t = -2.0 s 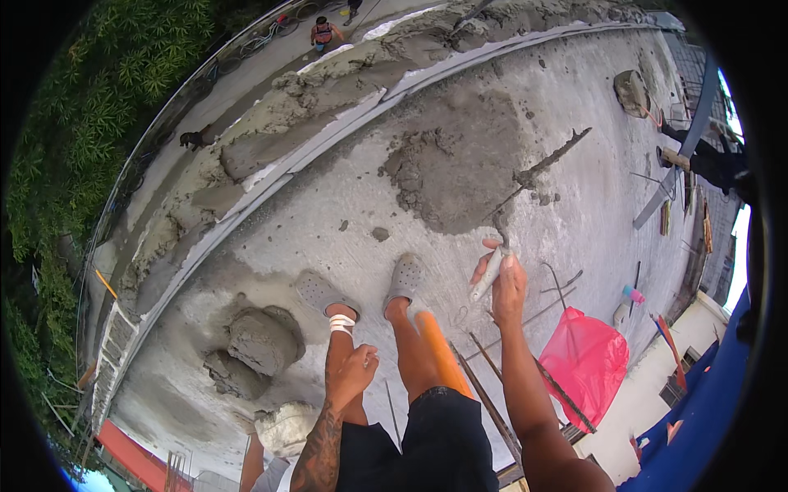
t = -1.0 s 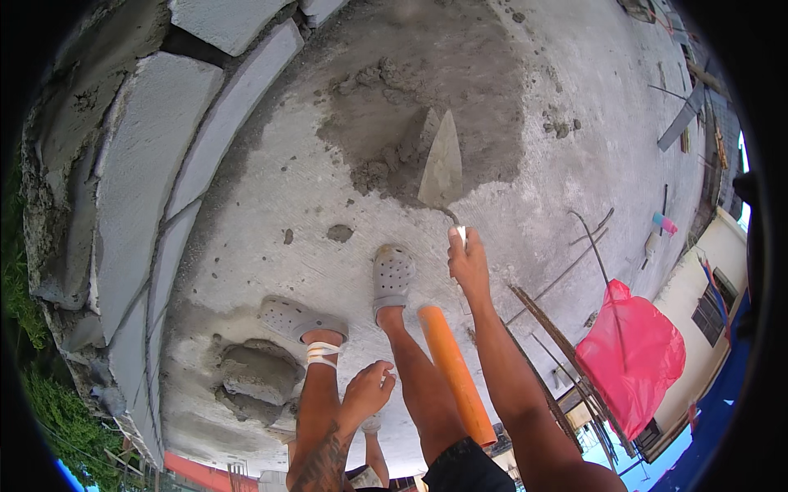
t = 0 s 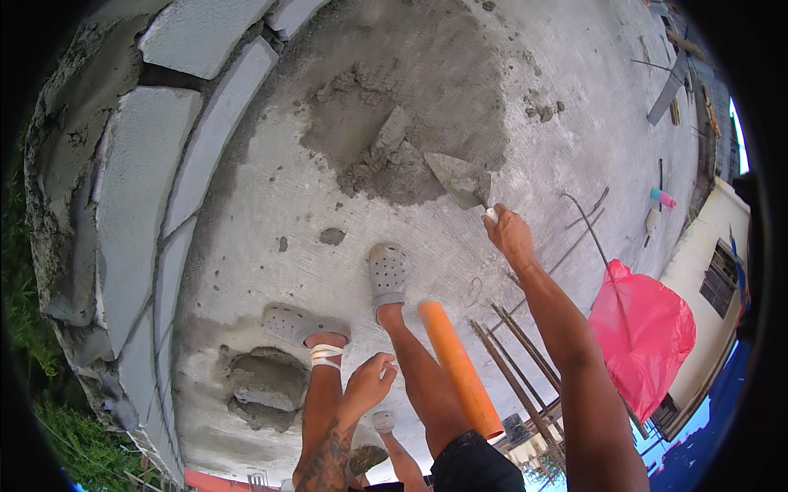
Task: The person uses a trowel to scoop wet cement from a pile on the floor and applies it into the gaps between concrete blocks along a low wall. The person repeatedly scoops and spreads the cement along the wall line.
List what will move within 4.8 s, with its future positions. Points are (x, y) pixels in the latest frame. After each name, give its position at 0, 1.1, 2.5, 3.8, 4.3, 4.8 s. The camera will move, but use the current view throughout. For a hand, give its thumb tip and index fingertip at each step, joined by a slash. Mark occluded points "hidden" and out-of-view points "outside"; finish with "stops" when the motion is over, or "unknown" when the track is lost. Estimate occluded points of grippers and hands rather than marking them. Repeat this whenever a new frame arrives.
metal trowel with white handle: (467, 188) (436, 235) (212, 450) (185, 402) (193, 413) (265, 341)
left hand: (393, 368)/(390, 357) (400, 367)/(395, 361) (326, 443)/(333, 440) (350, 442)/(346, 423) (339, 434)/(342, 417) (332, 452)/(329, 436)
right hand: (485, 220)/(496, 216) (461, 270)/(469, 267) outside/(264, 486) (194, 421)/(194, 395) (203, 418)/(203, 406) (297, 370)/(305, 363)

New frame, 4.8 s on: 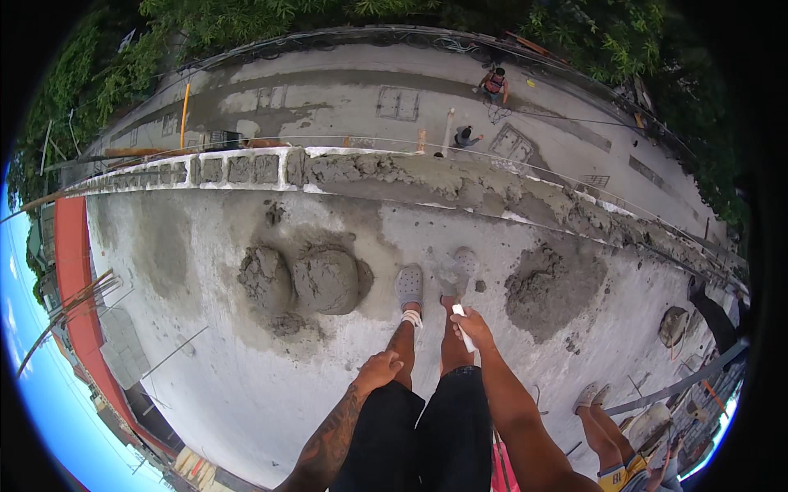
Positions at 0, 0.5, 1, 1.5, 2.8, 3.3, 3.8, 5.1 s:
metal trowel with white handle: (456, 288) (528, 327) (525, 286) (509, 299) (511, 279) (508, 277) (521, 278) (510, 349)
left hand: (401, 363)/(395, 355) (443, 360)/(442, 353) (449, 373)/(447, 367) (451, 366)/(449, 361) (463, 353)/(463, 347) (465, 349)/(465, 343) (462, 341)/(461, 335) (467, 342)/(465, 334)
right hand: (452, 313)/(452, 315) (512, 336)/(515, 339) (511, 311)/(517, 311) (489, 317)/(494, 317) (506, 296)/(499, 301) (502, 297)/(497, 302) (511, 289)/(503, 295) (494, 359)/(494, 363)

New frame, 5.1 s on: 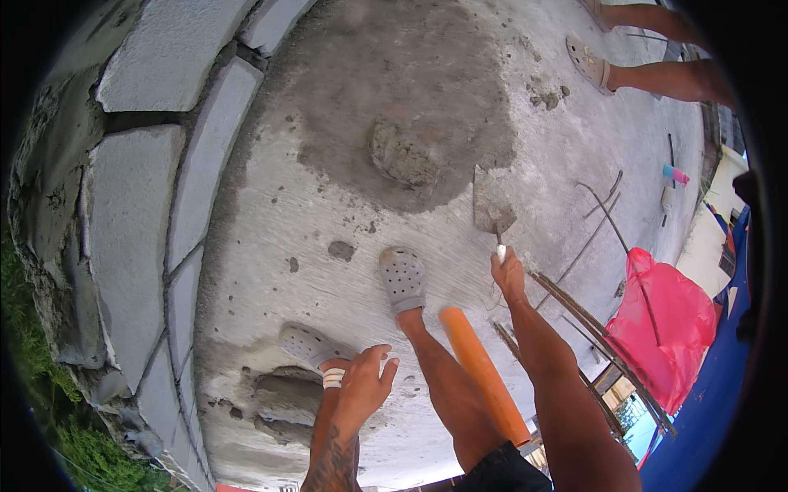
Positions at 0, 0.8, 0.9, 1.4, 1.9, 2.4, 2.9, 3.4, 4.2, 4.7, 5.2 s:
metal trowel with white handle: (494, 213) (411, 160) (394, 154) (314, 308) (177, 462) (143, 447) (163, 460) (169, 455) (280, 367) (273, 347) (273, 375)
left hand: (395, 362)/(386, 349) (395, 373)/(389, 360) (386, 370)/(381, 358) (385, 396)/(381, 386) (328, 452)/(329, 440) (335, 469)/(337, 460) (326, 474)/(328, 465) (324, 491)/(323, 482) (379, 439)/(378, 432) (383, 443)/(380, 432) (372, 437)/(369, 429)
right hand: (490, 252)/(499, 251) (427, 176)/(436, 186) (417, 174)/(426, 192) (351, 321)/(378, 310) (175, 473)/(181, 455) (157, 455)/(144, 444) (187, 475)/(195, 465) (195, 468)/(196, 455) (296, 376)/(304, 360) (282, 352)/(295, 335) (304, 388)/(299, 379)

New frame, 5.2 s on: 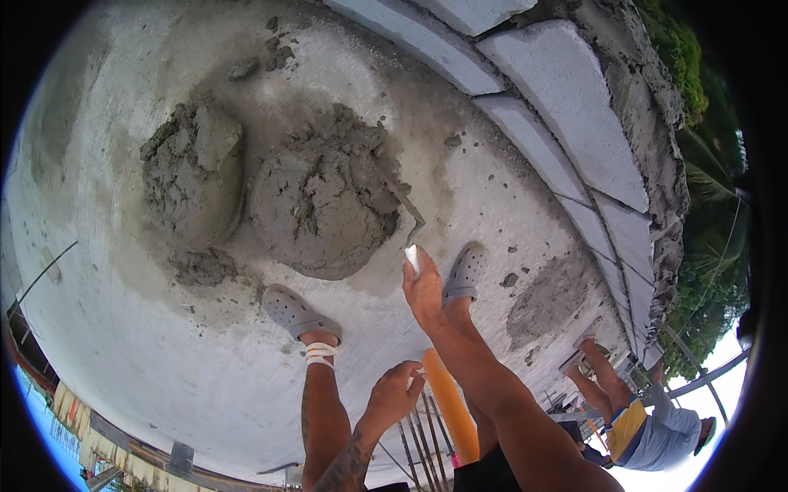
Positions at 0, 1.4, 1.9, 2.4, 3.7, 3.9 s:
metal trowel with white handle: (404, 203) (421, 195) outside (499, 5) (448, 188) (347, 162)
left hand: (422, 378)/(418, 367) (411, 372)/(405, 364) (396, 381)/(391, 372) (379, 385)/(377, 380) (437, 374)/(433, 363) (438, 378)/(435, 367)
right hand: (410, 259)/(419, 251) (462, 214)/(470, 240) outside (479, 92)/(486, 94) (457, 210)/(456, 226) (377, 162)/(388, 180)

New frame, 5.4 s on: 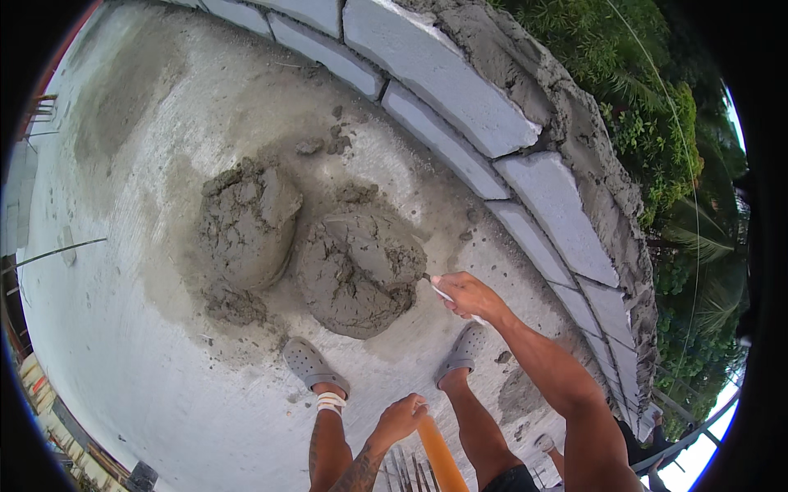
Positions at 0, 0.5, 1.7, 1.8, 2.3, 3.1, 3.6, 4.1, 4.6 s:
metal trowel with white handle: (409, 264) outside (402, 276) (399, 261) (424, 273) (394, 248) outside (448, 6) (391, 32)
left hand: (426, 407)/(422, 402) (424, 400)/(420, 394) (428, 407)/(424, 399) (424, 402)/(421, 394) (423, 401)/(420, 394) (389, 423)/(384, 414) (261, 429)/(260, 424) (356, 421)/(350, 411) (380, 419)/(371, 410)
right hand: (435, 275)/(446, 301) (515, 32)/(532, 53) (418, 298)/(425, 295) (412, 298)/(419, 291) (441, 302)/(444, 311) (428, 280)/(430, 305) outside/(485, 17) (445, 51)/(455, 37) (368, 82)/(386, 93)

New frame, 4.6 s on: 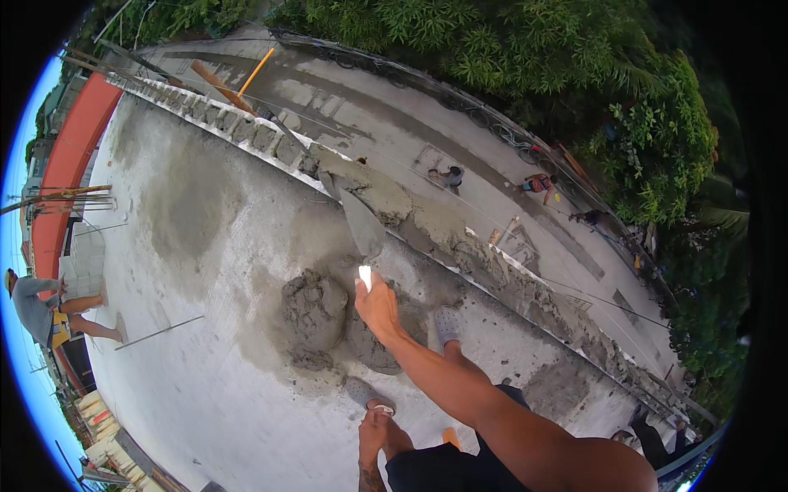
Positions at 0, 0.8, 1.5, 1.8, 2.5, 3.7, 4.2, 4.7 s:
metal trowel with white handle: (364, 236) (467, 320) (435, 349) (423, 338) (452, 343) (308, 235) (321, 173) (341, 218)
left hand: (384, 413)/(382, 410) (388, 425)/(388, 420) (432, 432)/(431, 428) (440, 431)/(439, 426) (433, 422)/(433, 416) (326, 435)/(328, 434) (347, 414)/(349, 411) (351, 399)/(352, 395)
right hand: (357, 279)/(368, 273) (475, 353)/(479, 359) (436, 374)/(442, 378) (432, 358)/(431, 368) (454, 360)/(457, 367) (333, 248)/(348, 246) (350, 175)/(357, 196) (339, 250)/(353, 244)

